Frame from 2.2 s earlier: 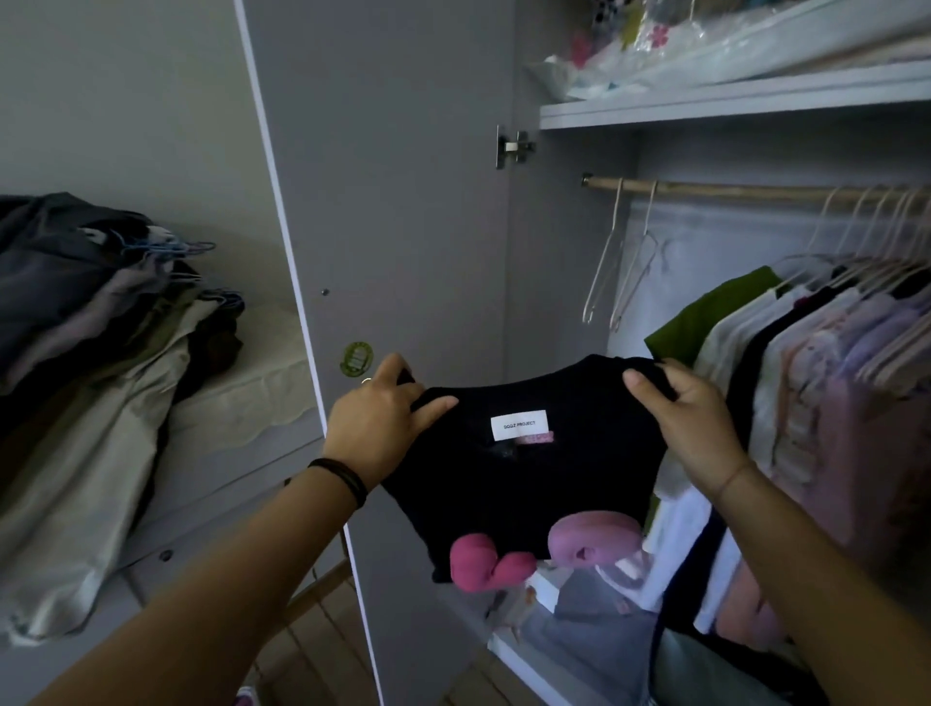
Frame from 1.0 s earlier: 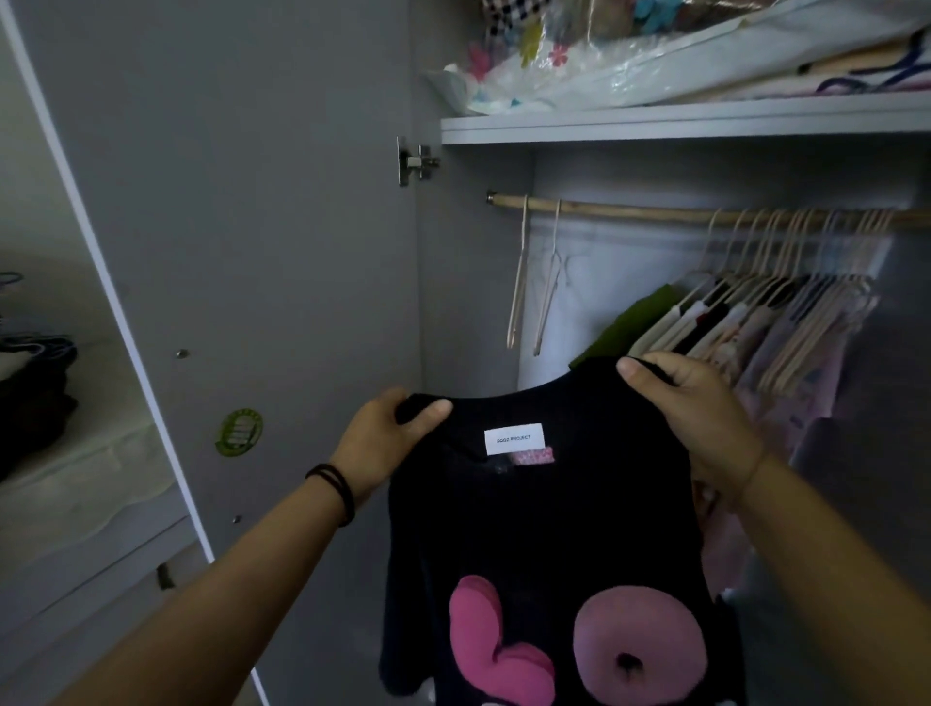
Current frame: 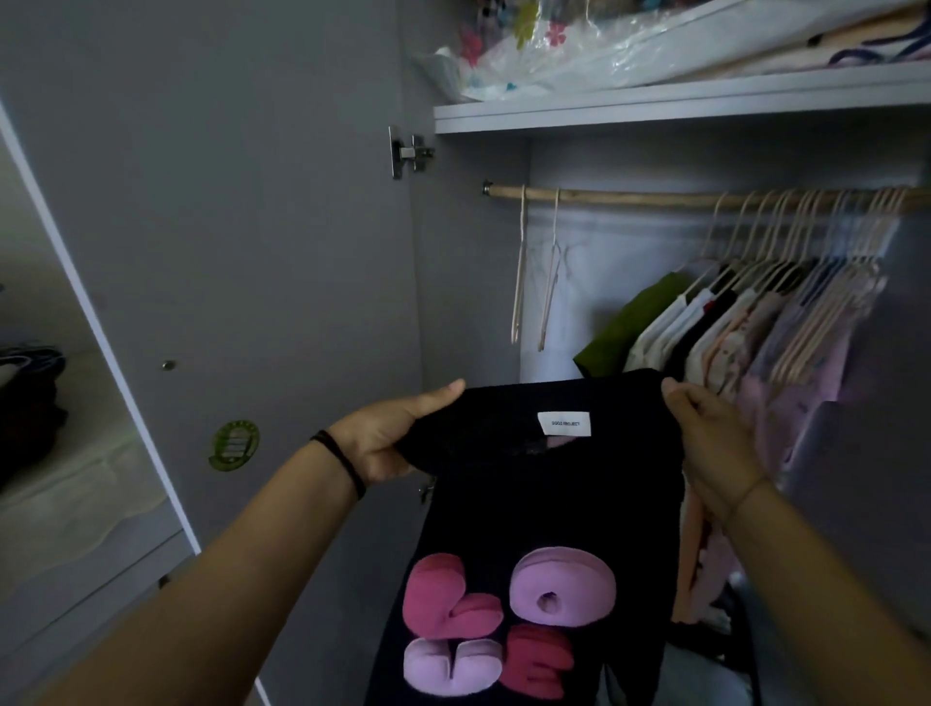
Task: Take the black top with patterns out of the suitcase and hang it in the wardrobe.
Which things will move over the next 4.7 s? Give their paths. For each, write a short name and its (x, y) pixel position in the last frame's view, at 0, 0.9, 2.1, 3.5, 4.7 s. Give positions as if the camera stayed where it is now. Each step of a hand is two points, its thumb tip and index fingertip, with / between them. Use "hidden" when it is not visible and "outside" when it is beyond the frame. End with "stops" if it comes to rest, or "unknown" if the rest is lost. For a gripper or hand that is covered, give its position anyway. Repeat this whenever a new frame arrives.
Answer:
black top with pink letters: (531, 553) (494, 394) (493, 491) (575, 526) (613, 547)
pale pink hanger: (550, 274) (554, 269) (614, 347) (612, 385) (625, 361)
left hand: (462, 386)/(487, 410) (491, 299)/(497, 315) (499, 355)/(504, 369) (446, 354)/(458, 360) (500, 379)/(499, 388)
right hand: (665, 370)/(649, 402) (557, 245)/(553, 258) (637, 321)/(610, 352) (670, 392)/(697, 440) (583, 340)/(618, 379)

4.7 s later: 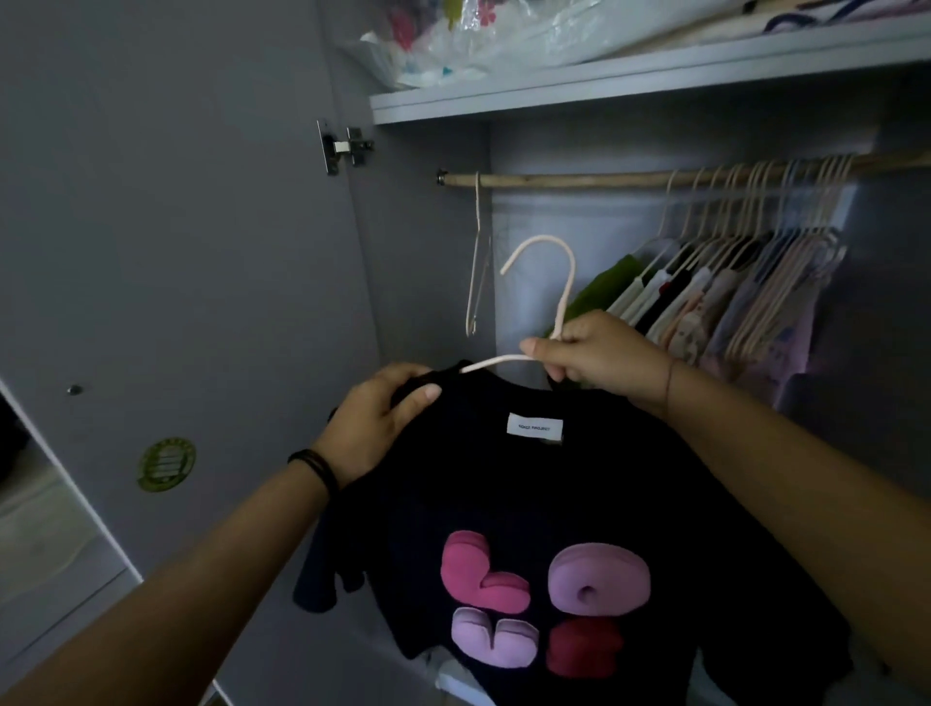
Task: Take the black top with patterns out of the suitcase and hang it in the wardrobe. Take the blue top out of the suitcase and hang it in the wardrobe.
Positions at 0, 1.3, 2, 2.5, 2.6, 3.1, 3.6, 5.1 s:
black top with pink letters: (545, 546) (573, 532) (551, 434) (530, 321) (536, 312) (565, 344) (548, 367) hidden
pale pink hanger: (550, 357) (519, 364) (528, 254) (562, 198) (576, 195) (602, 229) (601, 226) hidden
left hand: (435, 380)/(439, 388) (495, 369)/(509, 388) (531, 294)/(543, 294) (573, 224)/(584, 228) (585, 220)/(598, 224) (609, 255)/(622, 257) (569, 280)/(576, 279) unknown
right hand: (518, 335)/(554, 372) (622, 451)/(605, 463) (520, 354)/(519, 342) (556, 258)/(547, 253) (564, 250)/(560, 245) (579, 280)/(582, 275) (567, 281)/(575, 265) outside

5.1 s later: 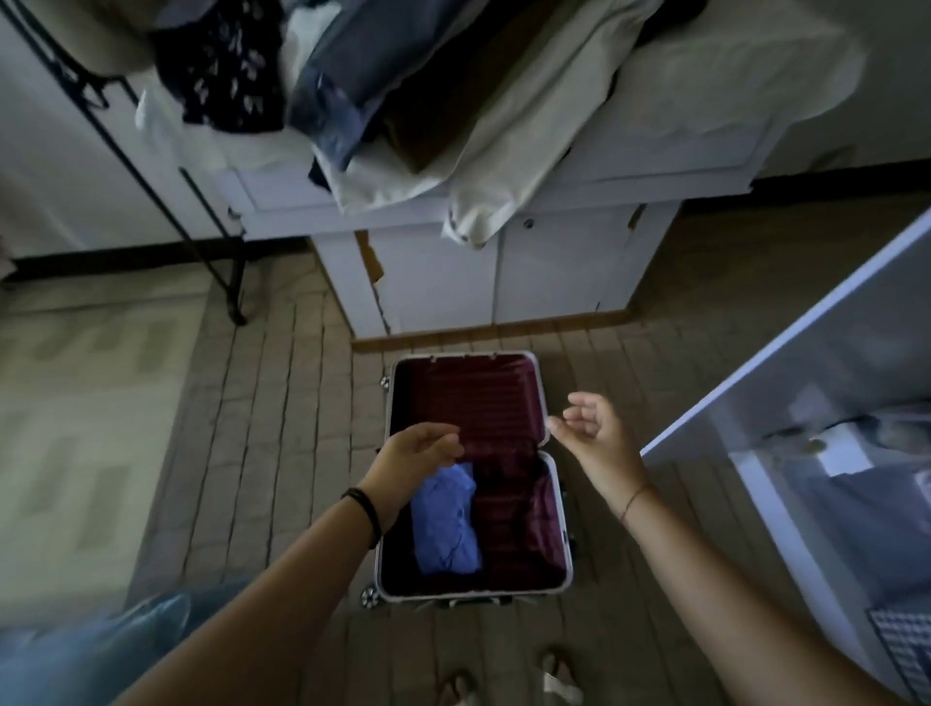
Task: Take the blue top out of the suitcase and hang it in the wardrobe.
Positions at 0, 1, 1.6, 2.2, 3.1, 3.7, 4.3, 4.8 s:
blue top: (445, 517) (444, 518) (440, 518) (413, 465) outside hidden hidden hidden
left hand: (455, 436)/(460, 432) (436, 518)/(420, 520) (432, 505)/(431, 509) (429, 414)/(436, 409) (426, 462)/(421, 415) (361, 156)/(323, 147) (587, 61)/(502, 135) outside/(864, 154)
right hand: (547, 420)/(564, 401) (456, 514)/(469, 504) (435, 504)/(439, 497) (479, 398)/(496, 384) (838, 286)/(867, 280) (889, 302)/(898, 315) unknown

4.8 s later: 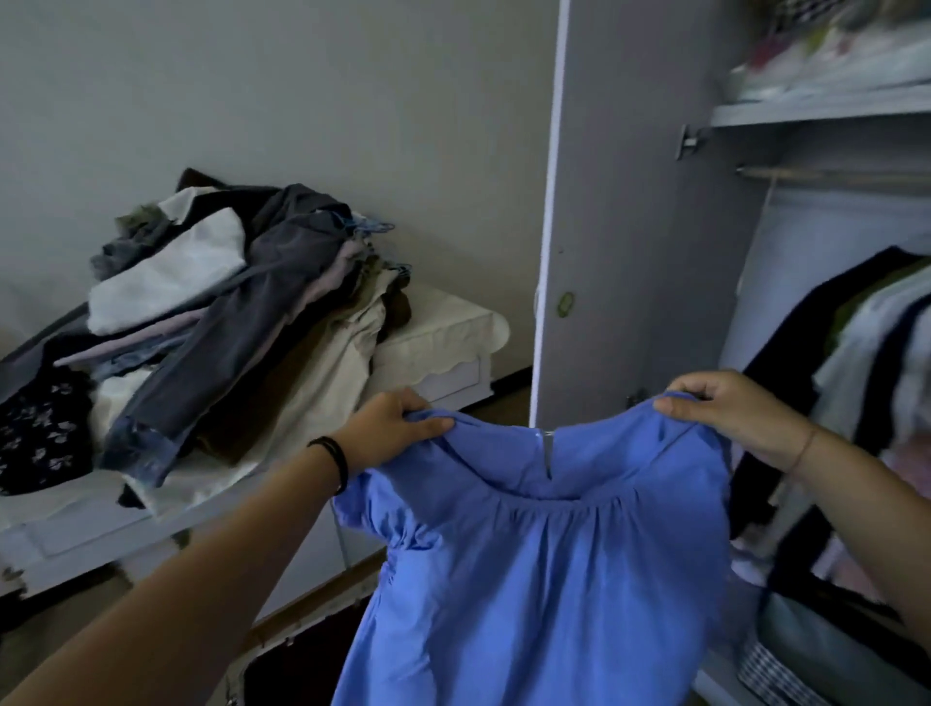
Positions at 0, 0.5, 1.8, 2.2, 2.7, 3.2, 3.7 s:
blue top: (545, 568) (736, 444) (729, 300) (735, 302) (712, 319) (720, 380) (741, 368)
pale pink hanger: (758, 240) (758, 240) (756, 234) (767, 230) (776, 250) (856, 247) (927, 204)
left hand: (456, 420)/(419, 432) (635, 354)/(631, 369) (729, 227)/(724, 244) (728, 234)/(721, 253) (716, 245)/(714, 263) (735, 272)/(730, 293) (769, 276)/(760, 299)
right hand: (647, 400)/(664, 417) (821, 319)/(816, 354) (755, 223)/(748, 228) (763, 223)/(767, 210) (774, 242)/(778, 246) (905, 238)/(875, 247) outside

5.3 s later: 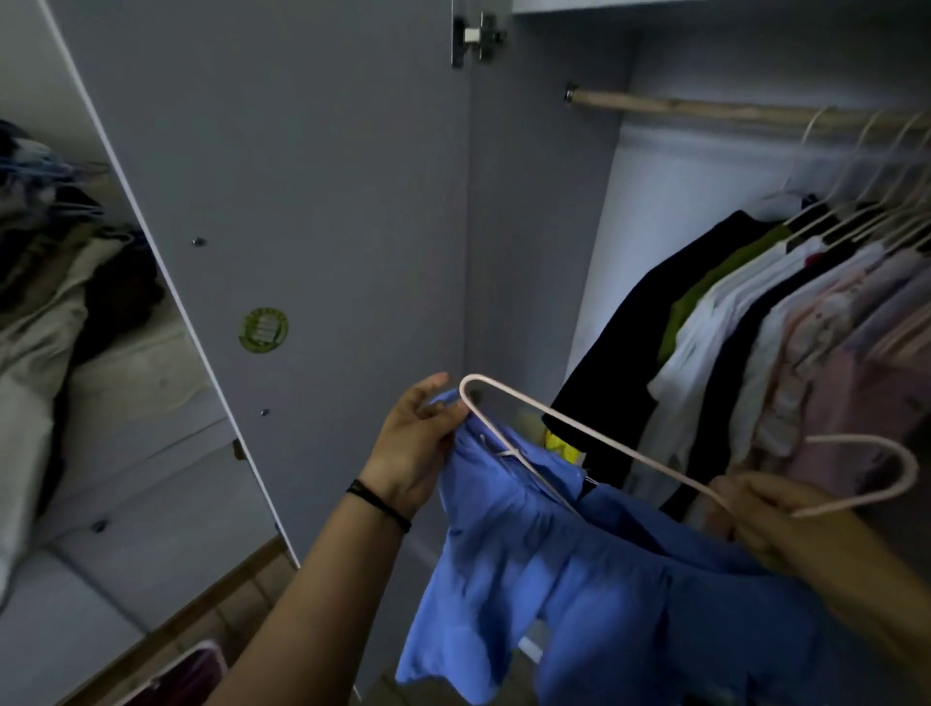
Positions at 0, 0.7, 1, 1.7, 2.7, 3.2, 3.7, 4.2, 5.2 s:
blue top: hidden hidden hidden (578, 491) (564, 486) (549, 481) (529, 475) (549, 340) (621, 266)
pale pink hanger: hidden hidden hidden (635, 335) (582, 313) (549, 303) (526, 275) (601, 171) (710, 140)

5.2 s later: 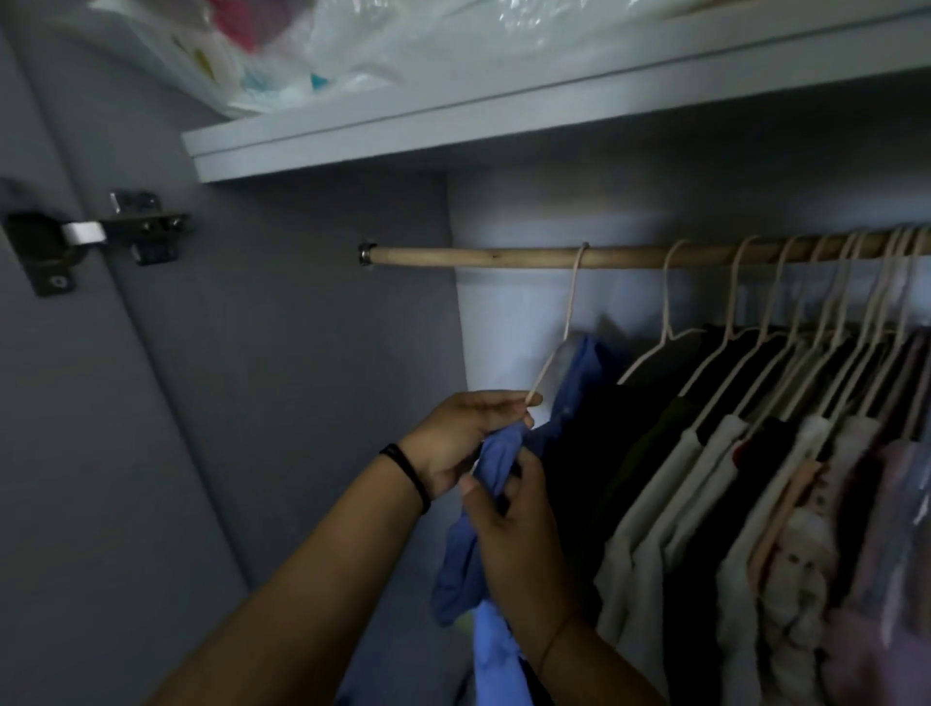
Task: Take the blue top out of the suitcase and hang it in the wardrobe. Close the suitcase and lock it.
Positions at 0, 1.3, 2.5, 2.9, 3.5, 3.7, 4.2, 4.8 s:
blue top: (487, 546) outside hidden hidden hidden hidden hidden hidden
pale pink hanger: (561, 346) outside hidden hidden hidden hidden hidden hidden
right hand: (464, 473)/(487, 442) outside unknown

